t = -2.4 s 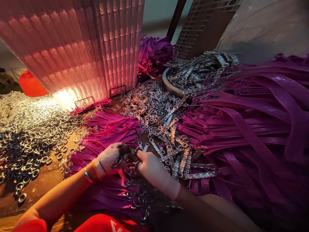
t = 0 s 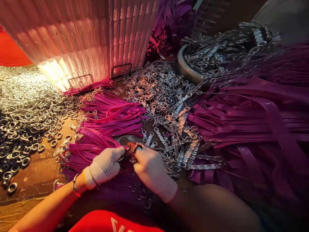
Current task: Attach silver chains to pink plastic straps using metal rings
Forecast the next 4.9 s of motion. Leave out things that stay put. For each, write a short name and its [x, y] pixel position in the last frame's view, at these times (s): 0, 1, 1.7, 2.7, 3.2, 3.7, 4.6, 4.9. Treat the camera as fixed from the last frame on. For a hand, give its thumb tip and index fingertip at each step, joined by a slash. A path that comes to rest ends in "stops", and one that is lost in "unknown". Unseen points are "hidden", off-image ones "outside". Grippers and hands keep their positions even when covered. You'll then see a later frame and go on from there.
pink plastic strap: hidden hidden hidden hidden hidden [119, 121] [106, 142] [104, 141]
left hand: [119, 162]/[127, 161] [112, 123]/[122, 128] [101, 145]/[102, 148] [130, 143]/[128, 142] [133, 151]/[130, 153] [137, 130]/[139, 131] [135, 148]/[129, 156] [117, 164]/[124, 165]
right hand: [141, 159]/[134, 159] [159, 140]/[158, 139] [131, 152]/[127, 151] [136, 150]/[125, 140] [142, 155]/[138, 155] [161, 136]/[156, 137] [145, 158]/[140, 156] [136, 163]/[136, 167]

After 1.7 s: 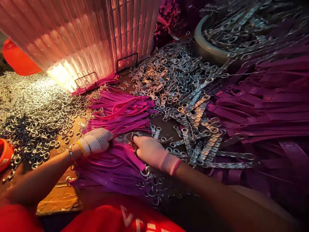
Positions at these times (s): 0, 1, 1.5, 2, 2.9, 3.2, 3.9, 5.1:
pink plastic strap: hidden hidden hidden [123, 117] [109, 139] [109, 137] [113, 140] [132, 147]
left hand: [107, 141]/[108, 144] [133, 139]/[131, 137] [136, 147]/[134, 149] [143, 125]/[145, 126] [138, 144]/[133, 152] [122, 159]/[129, 160] [121, 167]/[129, 166] [76, 140]/[88, 134]
right hand: [138, 147]/[133, 146] [141, 146]/[130, 136] [147, 151]/[143, 150] [169, 130]/[163, 132] [151, 154]/[145, 152] [141, 158]/[141, 162] [142, 168]/[138, 167] [191, 179]/[194, 181]

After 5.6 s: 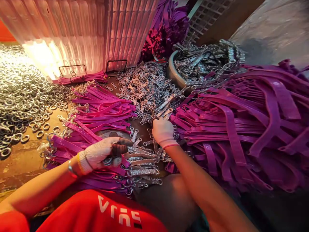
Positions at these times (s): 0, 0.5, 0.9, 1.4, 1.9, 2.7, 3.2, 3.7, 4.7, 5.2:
handful of metal rings: [109, 159] [113, 160] [107, 159] [105, 164] [107, 154] [109, 141] hidden hidden [113, 142] [112, 141]
left hand: [131, 148]/[133, 147] [126, 151]/[128, 157] [122, 142]/[118, 150] [123, 146]/[116, 158] [120, 130]/[119, 134] [123, 130]/[117, 137] unknown
right hand: [157, 125]/[156, 124] [134, 141]/[124, 134] [129, 148]/[120, 135] [132, 153]/[127, 154] [132, 131]/[129, 132] [131, 141]/[125, 140] [133, 146]/[128, 145] [134, 147]/[131, 147] [154, 137]/[153, 137] [152, 137]/[154, 137]

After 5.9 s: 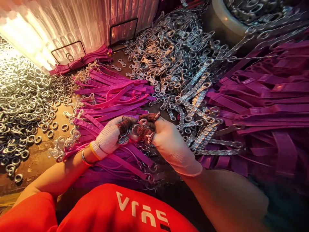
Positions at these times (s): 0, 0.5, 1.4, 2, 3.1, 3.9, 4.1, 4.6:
handful of metal rings: [124, 137] [124, 141] hidden hidden hidden [122, 144] [123, 149] [121, 153]
left hand: [136, 122]/[139, 124] [142, 131]/[138, 136] unknown
right hand: [135, 129]/[135, 121] [142, 133]/[137, 125] [154, 125]/[152, 124] [159, 126]/[150, 122] [145, 142]/[139, 135] [176, 127]/[169, 127] [174, 129]/[169, 129] [148, 142]/[133, 129]

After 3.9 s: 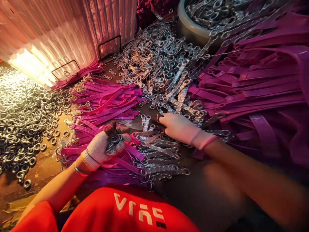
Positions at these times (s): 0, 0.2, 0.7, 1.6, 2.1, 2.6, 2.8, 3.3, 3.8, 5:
handful of metal rings: [114, 142] [116, 147] [113, 151] [112, 155] [119, 135] hidden hidden hidden hidden hidden
left hand: [118, 124]/[127, 131] [121, 132]/[129, 132] [127, 132]/[123, 146] [127, 140]/[124, 148] [135, 119]/[129, 129] unknown
right hand: [166, 124]/[162, 125] [166, 126]/[162, 127] [136, 138]/[123, 128] [142, 146]/[129, 140] [141, 135]/[138, 135] [157, 121]/[152, 120] [149, 126]/[140, 123] [133, 133]/[131, 135] [130, 140]/[128, 137] [141, 122]/[132, 118]

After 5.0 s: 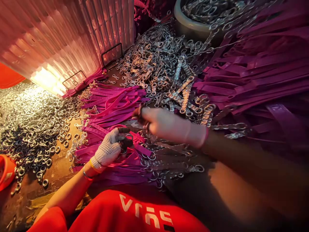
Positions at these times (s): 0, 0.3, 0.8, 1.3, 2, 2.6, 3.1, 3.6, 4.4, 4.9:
handful of metal rings: hidden hidden [119, 156] hidden hidden hidden hidden hidden hidden [127, 134]
pink plastic strap: [109, 130] [109, 130] [109, 130] [118, 128] [113, 135] hidden hidden hidden hidden hidden
left hand: [133, 140]/[130, 131] [130, 143]/[130, 130] [132, 144]/[130, 151] [114, 124]/[116, 125] unknown
right hand: [146, 121]/[138, 118] [137, 139]/[133, 138] [139, 147]/[139, 145] [151, 107]/[152, 110] [141, 138]/[140, 139] [143, 135]/[139, 136] [144, 127]/[139, 128] [146, 130]/[141, 130] [145, 136]/[144, 135] [172, 96]/[172, 100]

